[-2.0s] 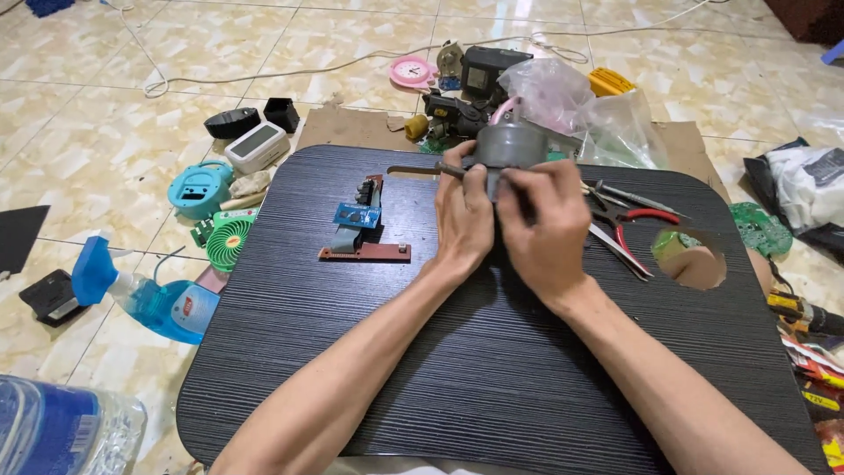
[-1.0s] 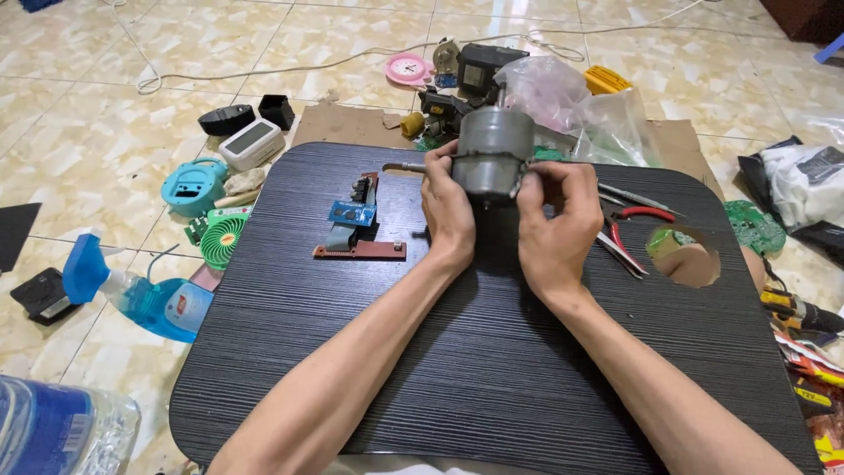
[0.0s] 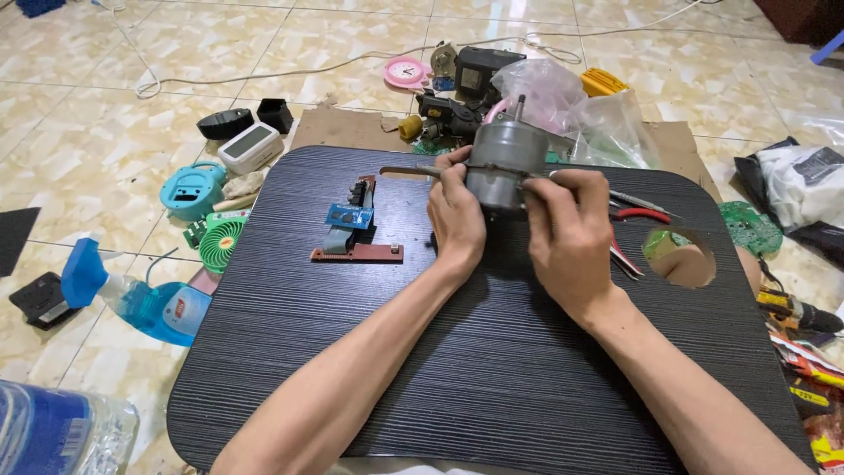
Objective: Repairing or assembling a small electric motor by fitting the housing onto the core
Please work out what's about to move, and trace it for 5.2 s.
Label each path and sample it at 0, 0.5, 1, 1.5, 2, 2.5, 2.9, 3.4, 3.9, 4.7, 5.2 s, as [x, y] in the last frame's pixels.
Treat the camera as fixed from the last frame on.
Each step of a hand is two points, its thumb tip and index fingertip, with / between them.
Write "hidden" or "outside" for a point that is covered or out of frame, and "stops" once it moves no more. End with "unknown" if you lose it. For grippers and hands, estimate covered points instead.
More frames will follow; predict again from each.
gray metal electric motor: [506, 165] [495, 160] [516, 153] [513, 175] [530, 176] [526, 162] [513, 161] [499, 161] [502, 150] [488, 150] [497, 165]
small gray abrasive pad: [496, 187] [533, 198] hidden hidden hidden hidden [530, 175] [548, 180] hidden hidden [541, 171]
left hand: [465, 166]/[482, 148] [451, 159]/[476, 142] [463, 151]/[482, 156] [454, 137]/[485, 158] [508, 127]/[507, 146] [532, 132]/[513, 156] [516, 141]/[509, 156] [489, 136]/[503, 151] [489, 142]/[515, 155] [470, 137]/[498, 149] [474, 144]/[496, 158]
right hand: [530, 188]/[526, 180] [537, 189]/[537, 180] [553, 185]/[559, 175] [558, 194]/[565, 188] [563, 195]/[566, 180] [554, 185]/[563, 174] [541, 172]/[559, 149] [551, 179]/[548, 171] [493, 186]/[493, 181] [476, 188]/[476, 180] [545, 166]/[536, 166]

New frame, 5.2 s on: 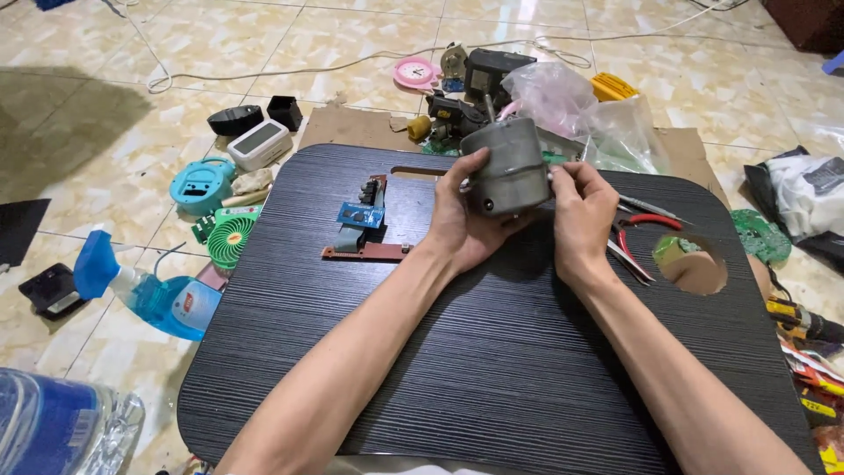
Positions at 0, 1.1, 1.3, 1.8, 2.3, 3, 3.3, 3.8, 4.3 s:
gray metal electric motor: [506, 166] [510, 164] [519, 170] [532, 175] [538, 170] [531, 169] [533, 174] [535, 173] [525, 169]
small gray abrasive pad: [550, 173] hidden hidden hidden [548, 177] [561, 168] [567, 164] [594, 177] [607, 191]
left hand: [484, 145]/[505, 159] [513, 137]/[503, 156] [532, 143]/[513, 165] [549, 161]/[523, 174] [567, 203]/[527, 167] [554, 215]/[496, 164] [554, 222]/[507, 159] [557, 223]/[508, 160] [546, 215]/[488, 155]
right hand: [554, 168]/[545, 167] [531, 186]/[536, 180] [550, 148]/[555, 141] [554, 168]/[549, 150] [564, 181]/[548, 165] [566, 184]/[548, 174] [574, 166]/[563, 158] [610, 172]/[600, 159] [626, 193]/[619, 185]

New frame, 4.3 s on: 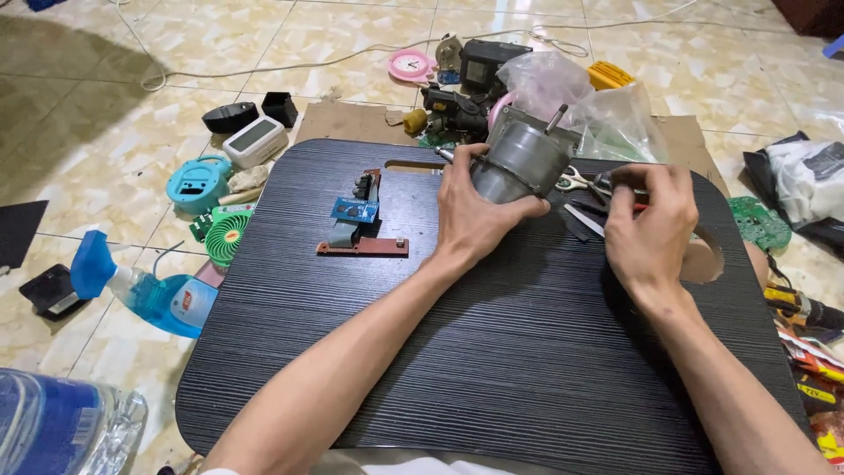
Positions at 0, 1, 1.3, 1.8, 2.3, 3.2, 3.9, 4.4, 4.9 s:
gray metal electric motor: [522, 161] [524, 159] [524, 159] [524, 161] [524, 163] [525, 178] stops
small gray abrasive pad: [604, 182] [615, 195] [605, 199] [589, 206] hidden hidden hidden hidden hidden
left hand: [543, 207]/[484, 147] [548, 206]/[490, 144] [546, 204]/[488, 142] [545, 207]/[497, 142] [539, 206]/[497, 150] [484, 148]/[478, 165] [477, 148]/[478, 170] [473, 143]/[471, 160] [503, 141]/[494, 148]
right hand: [624, 185]/[617, 176] [622, 206]/[619, 181] [582, 216]/[593, 202] [587, 209]/[583, 200] [574, 184]/[552, 183] [564, 192]/[564, 170] [571, 190]/[568, 176] [577, 192]/[574, 170] [579, 188]/[576, 178]

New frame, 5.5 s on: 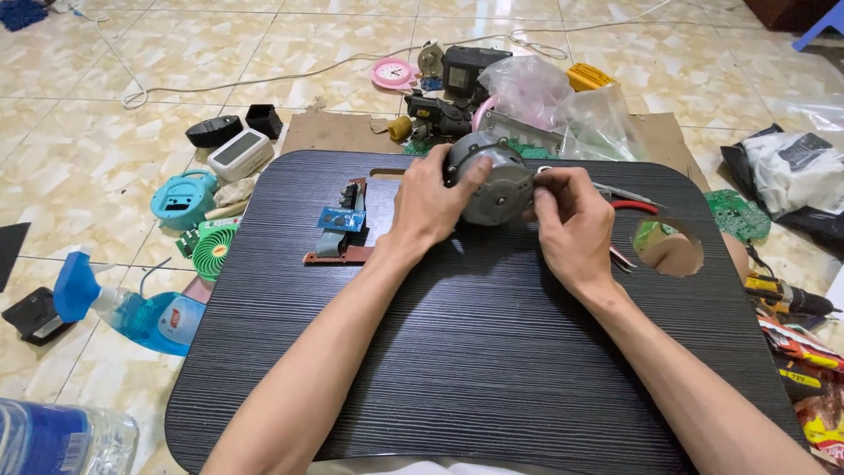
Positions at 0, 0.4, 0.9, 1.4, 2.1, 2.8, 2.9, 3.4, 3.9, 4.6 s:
small gray abrasive pad: hidden hidden [539, 199] [526, 189] [508, 175] hidden hidden hidden hidden hidden
left hand: [492, 165]/[458, 153] [509, 174]/[462, 131] [513, 171]/[460, 140] [506, 169]/[455, 142] [479, 143]/[451, 142] [479, 142]/[454, 148] [477, 142]/[460, 145] stops
right hand: [540, 189]/[534, 179] [546, 188]/[540, 175] [553, 184]/[554, 173] [521, 168]/[524, 161] [511, 175]/[511, 166] [500, 182]/[496, 173] [510, 176]/[506, 169] [503, 186]/[495, 176] [494, 189]/[484, 182] [504, 181]/[497, 173]

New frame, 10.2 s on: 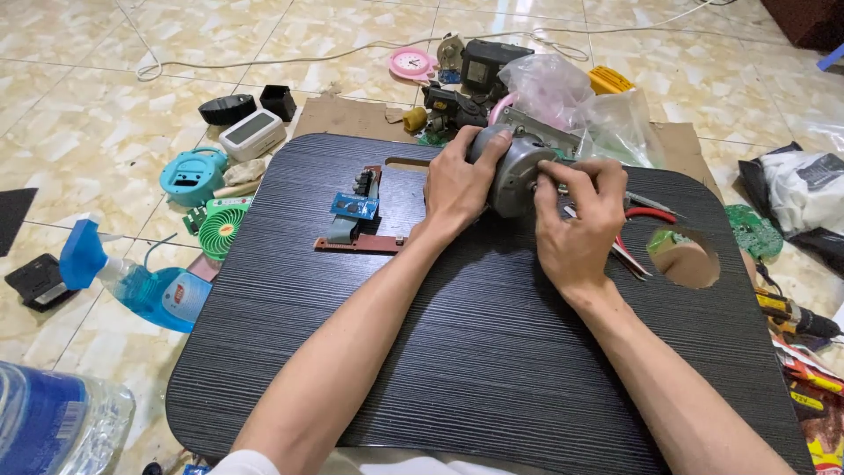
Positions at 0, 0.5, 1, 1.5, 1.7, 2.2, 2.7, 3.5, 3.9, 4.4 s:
right hand: [545, 172]/[540, 163] [542, 176]/[541, 165] [528, 180]/[526, 171] [522, 182]/[521, 174] [524, 180]/[522, 170] [523, 180]/[521, 170] [527, 180]/[526, 172] [542, 172]/[540, 161] [525, 179]/[523, 169] [528, 181]/[525, 169]

